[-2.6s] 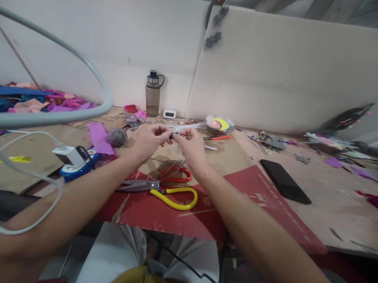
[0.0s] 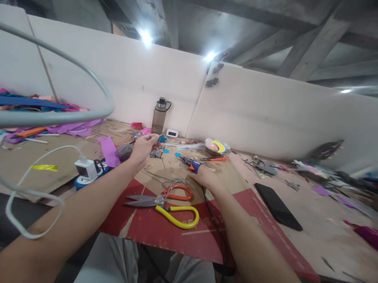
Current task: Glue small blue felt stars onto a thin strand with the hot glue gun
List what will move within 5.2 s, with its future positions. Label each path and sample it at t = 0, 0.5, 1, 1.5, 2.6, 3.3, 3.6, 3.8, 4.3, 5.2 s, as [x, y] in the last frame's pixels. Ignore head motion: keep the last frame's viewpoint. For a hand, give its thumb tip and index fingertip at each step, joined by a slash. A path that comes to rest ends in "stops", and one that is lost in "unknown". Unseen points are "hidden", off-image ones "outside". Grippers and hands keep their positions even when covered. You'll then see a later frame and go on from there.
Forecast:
blue hot glue gun: [193, 164] [194, 157] [196, 147] [187, 149] [184, 150] [183, 150] [183, 151] [183, 150] [183, 151] [186, 150]
blue felt star on a thin strand: [162, 139] [160, 142] [159, 146] [159, 148] [165, 151] stops
left hand: [162, 135]/[159, 138] [159, 139]/[157, 142] [158, 142]/[157, 145] [159, 144]/[157, 148] [165, 145]/[163, 149] stops

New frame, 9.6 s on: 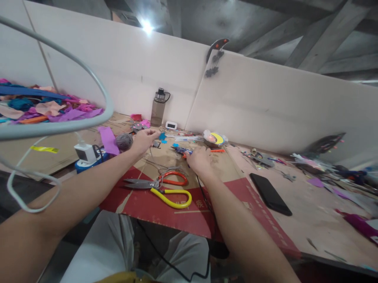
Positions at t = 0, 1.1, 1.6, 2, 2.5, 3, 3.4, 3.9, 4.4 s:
blue felt star on a thin strand: [162, 137] [172, 142] [173, 144] [175, 145] [173, 147] [176, 145] [175, 144] stops
left hand: [162, 132]/[160, 136] [173, 138]/[171, 140] [174, 141]/[172, 142] [176, 140]/[175, 141] [175, 143]/[173, 145] [178, 145]/[177, 146] [176, 143]/[176, 143] [176, 143]/[177, 142] [178, 145]/[178, 143]
right hand: [185, 151]/[192, 153] [176, 140]/[177, 141] [176, 141]/[175, 139] [179, 142]/[177, 142] [176, 144]/[175, 144] [179, 143]/[177, 144] stops

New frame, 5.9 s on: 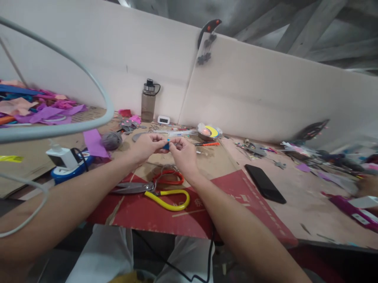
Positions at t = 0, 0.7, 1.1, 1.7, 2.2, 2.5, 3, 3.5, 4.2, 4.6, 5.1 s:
blue hot glue gun: hidden hidden hidden hidden hidden hidden hidden hidden [181, 150] [188, 129] [180, 128]
blue felt star on a thin strand: [167, 146] [166, 145] [166, 144] [166, 145] [166, 143] [167, 143] [168, 142] [156, 135] [149, 130] [153, 131] [151, 127]
left hand: [172, 140]/[167, 144] [170, 139]/[166, 142] [170, 139]/[165, 144] [170, 140]/[167, 144] [169, 138]/[166, 142] [170, 139]/[168, 142] [166, 138]/[169, 140] [156, 131]/[156, 131] [149, 125]/[147, 126] [152, 127]/[151, 128] [149, 125]/[148, 125]
right hand: [170, 143]/[169, 143] [169, 142]/[168, 141] [170, 141]/[168, 141] [170, 142]/[170, 142] [169, 141]/[171, 144] [170, 141]/[171, 140] [173, 141]/[172, 142] [168, 142]/[165, 144] [180, 155]/[185, 158] [184, 141]/[183, 137] [174, 138]/[174, 133]

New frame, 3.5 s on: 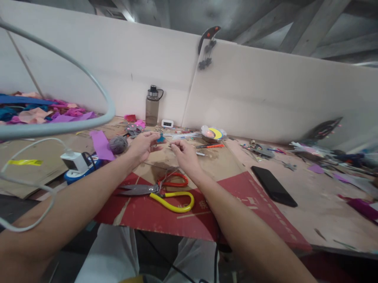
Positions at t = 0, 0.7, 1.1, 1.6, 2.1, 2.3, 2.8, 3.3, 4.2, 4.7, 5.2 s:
blue hot glue gun: hidden [185, 152] [191, 132] [183, 131] [181, 132] [181, 132] [181, 133] [180, 133] [180, 133] [182, 132] [188, 145]
blue felt star on a thin strand: [161, 138] [154, 133] [157, 134] [155, 131] stops
left hand: [160, 135]/[160, 135] [154, 129]/[151, 130] [156, 130]/[155, 131] [154, 128]/[153, 129] [153, 127]/[152, 128] [155, 128]/[153, 129] [155, 128]/[155, 129] [155, 129]/[155, 129] [156, 128]/[156, 129] [154, 127]/[153, 128] [156, 129]/[155, 129]
right hand: [172, 145]/[169, 146] [184, 157]/[189, 160] [188, 143]/[187, 140] [177, 140]/[177, 136] [176, 142]/[176, 135] [175, 143]/[176, 133] [176, 143]/[175, 135] [176, 144]/[176, 136] [176, 144]/[176, 135] [177, 144]/[177, 135] [184, 151]/[188, 150]

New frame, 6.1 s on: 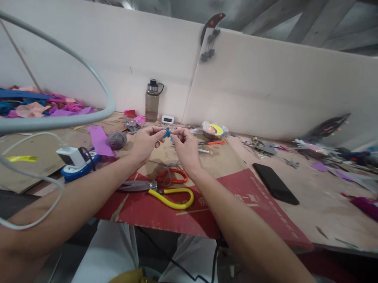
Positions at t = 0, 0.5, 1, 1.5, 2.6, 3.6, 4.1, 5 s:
blue felt star on a thin strand: [167, 133] [169, 134] [169, 136] [169, 138] [172, 138] [161, 136] [136, 121] [108, 110]
left hand: [167, 131]/[166, 132] [170, 132]/[169, 131] [171, 135]/[170, 135] [171, 136]/[169, 137] [174, 140]/[172, 139] [164, 132]/[160, 134] [137, 117]/[135, 115] [114, 106]/[112, 107]
right hand: [172, 135]/[173, 134] [173, 133]/[174, 136] [173, 134]/[175, 133] [171, 136]/[170, 137] [175, 137]/[175, 139] [169, 140]/[170, 139] [186, 128]/[184, 133] [189, 128]/[186, 136]

